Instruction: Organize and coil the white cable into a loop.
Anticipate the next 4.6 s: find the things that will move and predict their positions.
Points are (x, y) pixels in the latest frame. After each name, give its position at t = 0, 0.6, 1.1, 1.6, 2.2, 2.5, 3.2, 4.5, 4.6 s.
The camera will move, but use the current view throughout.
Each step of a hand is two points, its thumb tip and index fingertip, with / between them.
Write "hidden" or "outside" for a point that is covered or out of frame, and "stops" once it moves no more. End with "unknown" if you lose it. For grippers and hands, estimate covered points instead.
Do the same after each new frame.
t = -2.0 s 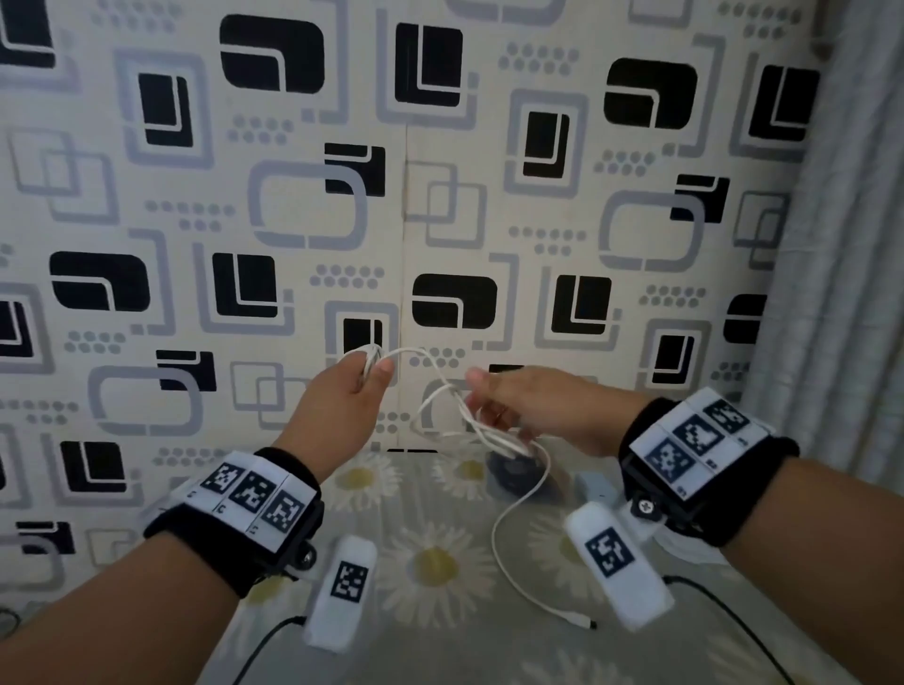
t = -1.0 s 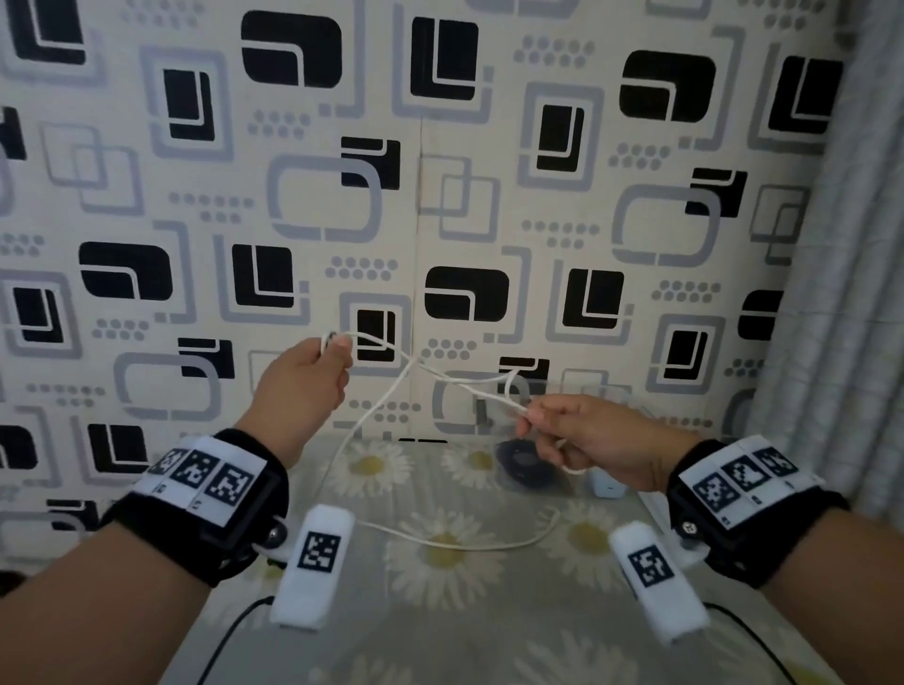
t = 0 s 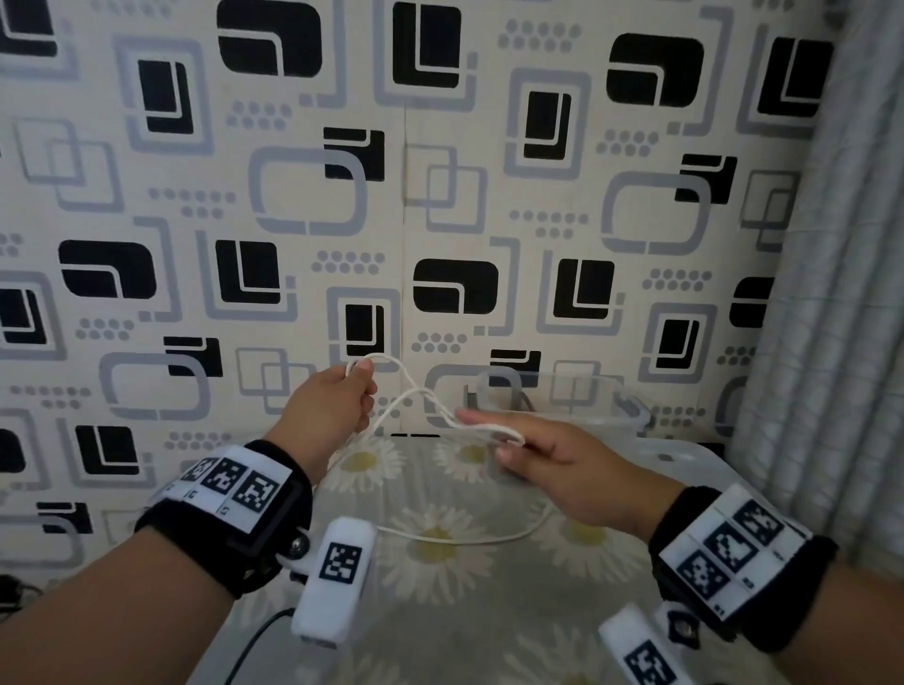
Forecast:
white charging cable: (421, 394) (441, 400) (439, 385) (450, 400) (433, 418) (420, 368) (448, 376) (412, 388) (399, 376)
left hand: (365, 354)/(376, 389) (373, 353)/(381, 387) (377, 391)/(379, 429) (378, 395)/(378, 430) (351, 370)/(360, 396) (322, 330)/(334, 351) (420, 329)/(430, 365) (387, 331)/(395, 358) (373, 327)/(382, 348)
right hand: (498, 442)/(460, 404) (518, 453)/(531, 451) (536, 389)/(541, 373) (533, 384)/(540, 397) (522, 474)/(505, 484) (539, 466)/(567, 469) (451, 428)/(428, 431) (450, 434)/(432, 458) (451, 443)/(431, 449)

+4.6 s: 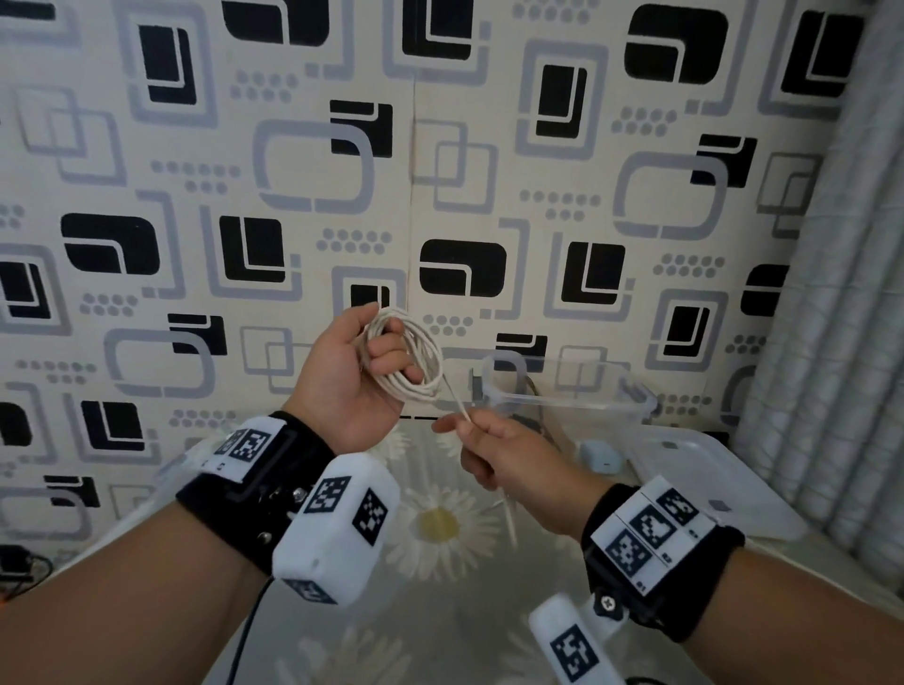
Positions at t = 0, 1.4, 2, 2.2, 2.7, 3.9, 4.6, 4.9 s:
white charging cable: (405, 354) (406, 327) (388, 371) (375, 374) (383, 362) (447, 391) stops
left hand: (380, 304)/(389, 325) (453, 350)/(435, 340) (417, 399)/(403, 399) (416, 416)/(397, 390) (427, 394)/(407, 380) (468, 410)/(437, 427) (438, 327)/(452, 380) (443, 326)/(466, 373)
right hand: (457, 423)/(436, 429) (464, 396)/(458, 414) (536, 391)/(544, 405) (557, 375)/(569, 408) (510, 360)/(508, 368) (498, 322)/(509, 343) (466, 339)/(449, 373) (465, 331)/(457, 367)

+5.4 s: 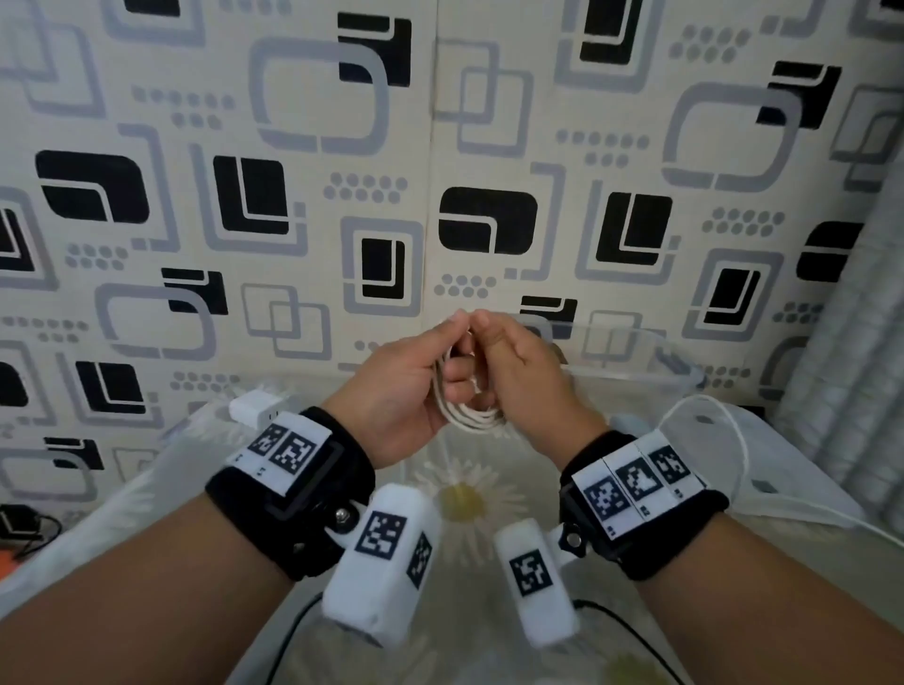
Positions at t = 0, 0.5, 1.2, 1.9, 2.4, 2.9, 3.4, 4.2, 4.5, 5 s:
white charging cable: (466, 381) (396, 344) (404, 388) (452, 425) (472, 442) (472, 452) (466, 455) (386, 384) (395, 393) (394, 403)
left hand: (467, 311)/(471, 347) (367, 306)/(369, 329) (397, 355)/(402, 368) (453, 368)/(474, 436) (478, 404)/(461, 440) (476, 395)/(465, 439) (471, 390)/(469, 437) (360, 341)/(361, 368) (391, 348)/(391, 374) (400, 357)/(389, 380)
right hand: (472, 308)/(463, 345) (467, 391)/(466, 396) (444, 446)/(429, 444) (452, 411)/(469, 412) (464, 404)/(471, 400) (471, 394)/(450, 425) (474, 377)/(475, 432) (461, 404)/(464, 407) (475, 409)/(480, 423) (507, 385)/(505, 396)

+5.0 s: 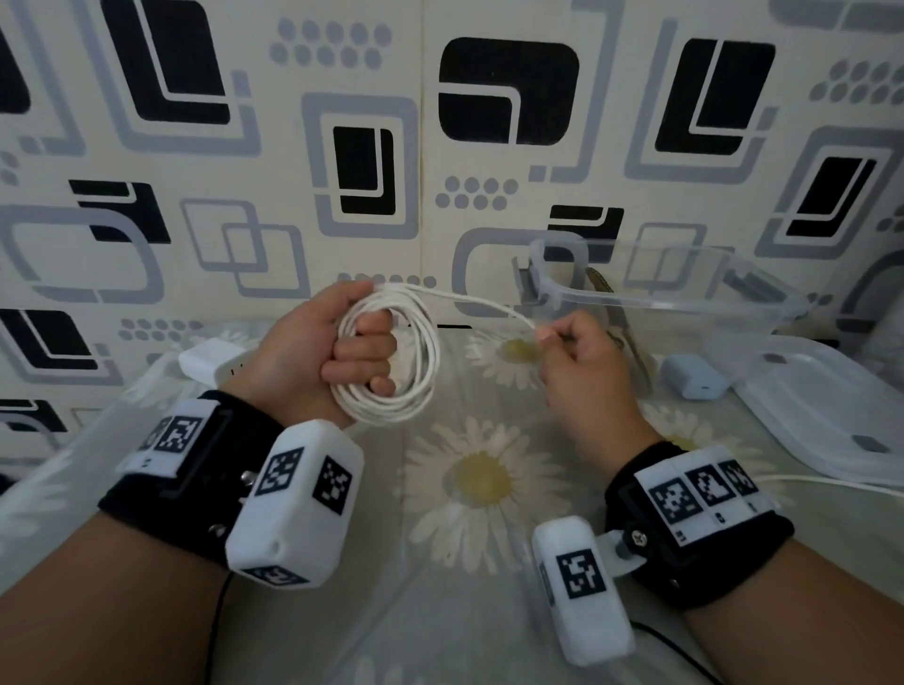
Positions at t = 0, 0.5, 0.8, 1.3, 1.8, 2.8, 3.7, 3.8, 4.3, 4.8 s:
white charging cable: (387, 353) (325, 316) (323, 316) (415, 347) (415, 359) (460, 383) (402, 336) (408, 336) (451, 356) (465, 370)
left hand: (392, 287)/(376, 322) (269, 267)/(282, 305) (276, 283)/(285, 305) (414, 292)/(432, 330) (415, 313)/(429, 339) (509, 413)/(486, 410) (366, 258)/(377, 311) (367, 260)/(380, 313) (415, 288)/(436, 340) (419, 298)/(453, 334)
right hand: (540, 323)/(537, 337) (479, 380)/(465, 375) (457, 414)/(440, 396) (456, 385)/(437, 381) (460, 378)/(441, 376) (450, 382)/(475, 365) (513, 342)/(504, 345) (494, 356)/(485, 360) (460, 362)/(448, 371) (468, 358)/(461, 359)

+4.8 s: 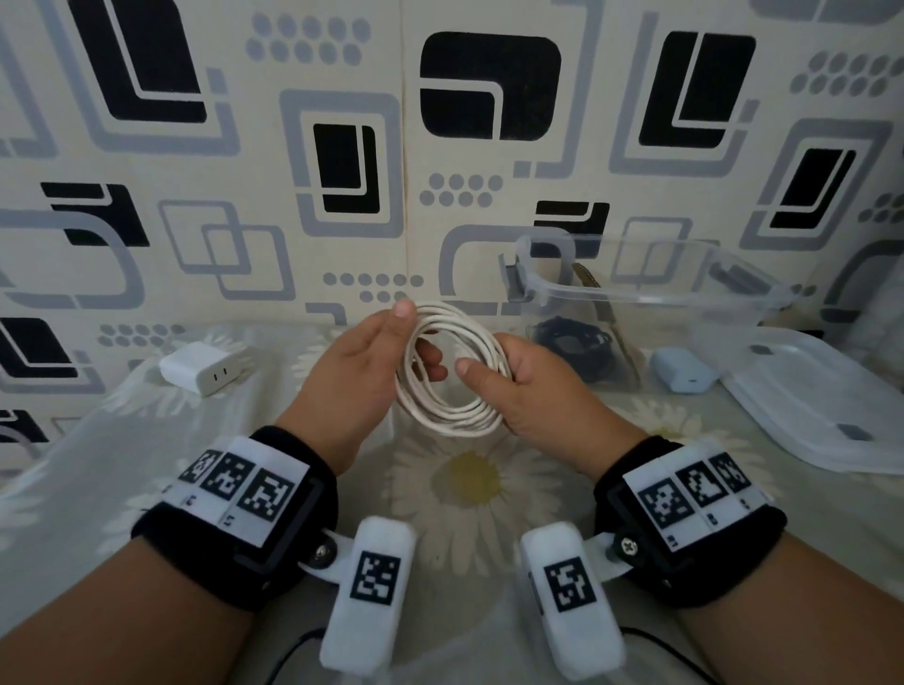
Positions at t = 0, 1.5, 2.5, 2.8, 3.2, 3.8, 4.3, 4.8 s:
white charging cable: (452, 369) (434, 365) (363, 328) (345, 320) (401, 354) (436, 394) (438, 396) (438, 373)
left hand: (403, 297)/(438, 332) (403, 317)/(407, 337) (319, 277)/(327, 300) (298, 278)/(313, 298) (372, 291)/(366, 318) (426, 325)/(402, 348) (431, 328)/(407, 352) (414, 304)/(399, 330)
right hand: (455, 356)/(448, 358) (498, 325)/(477, 345) (476, 371)/(478, 377) (502, 340)/(502, 358) (563, 281)/(551, 292) (575, 278)/(564, 286) (535, 304)/(530, 315) (476, 341)/(452, 379)

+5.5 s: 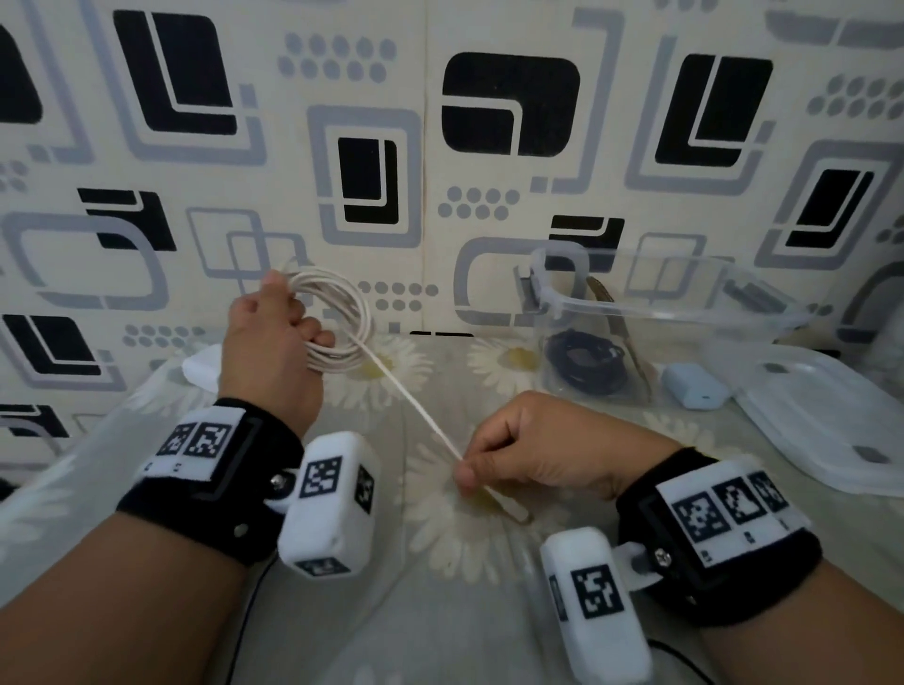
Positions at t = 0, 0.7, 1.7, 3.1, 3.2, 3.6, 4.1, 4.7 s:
white charging cable: (329, 319) (391, 336) (434, 341) (445, 323) (453, 330) (477, 347) (482, 356) (482, 348)
left hand: (271, 271)/(289, 293) (346, 282)/(355, 303) (392, 325)/(412, 333) (402, 328)/(423, 325) (411, 334)/(434, 327) (427, 345)/(445, 337) (433, 342)/(423, 335) (405, 318)/(409, 331)
right hand: (449, 474)/(455, 482) (456, 421)/(459, 434) (552, 317)/(544, 324) (530, 347)/(525, 338) (529, 347)/(526, 333) (485, 374)/(481, 359) (471, 373)/(454, 372) (487, 365)/(486, 362)

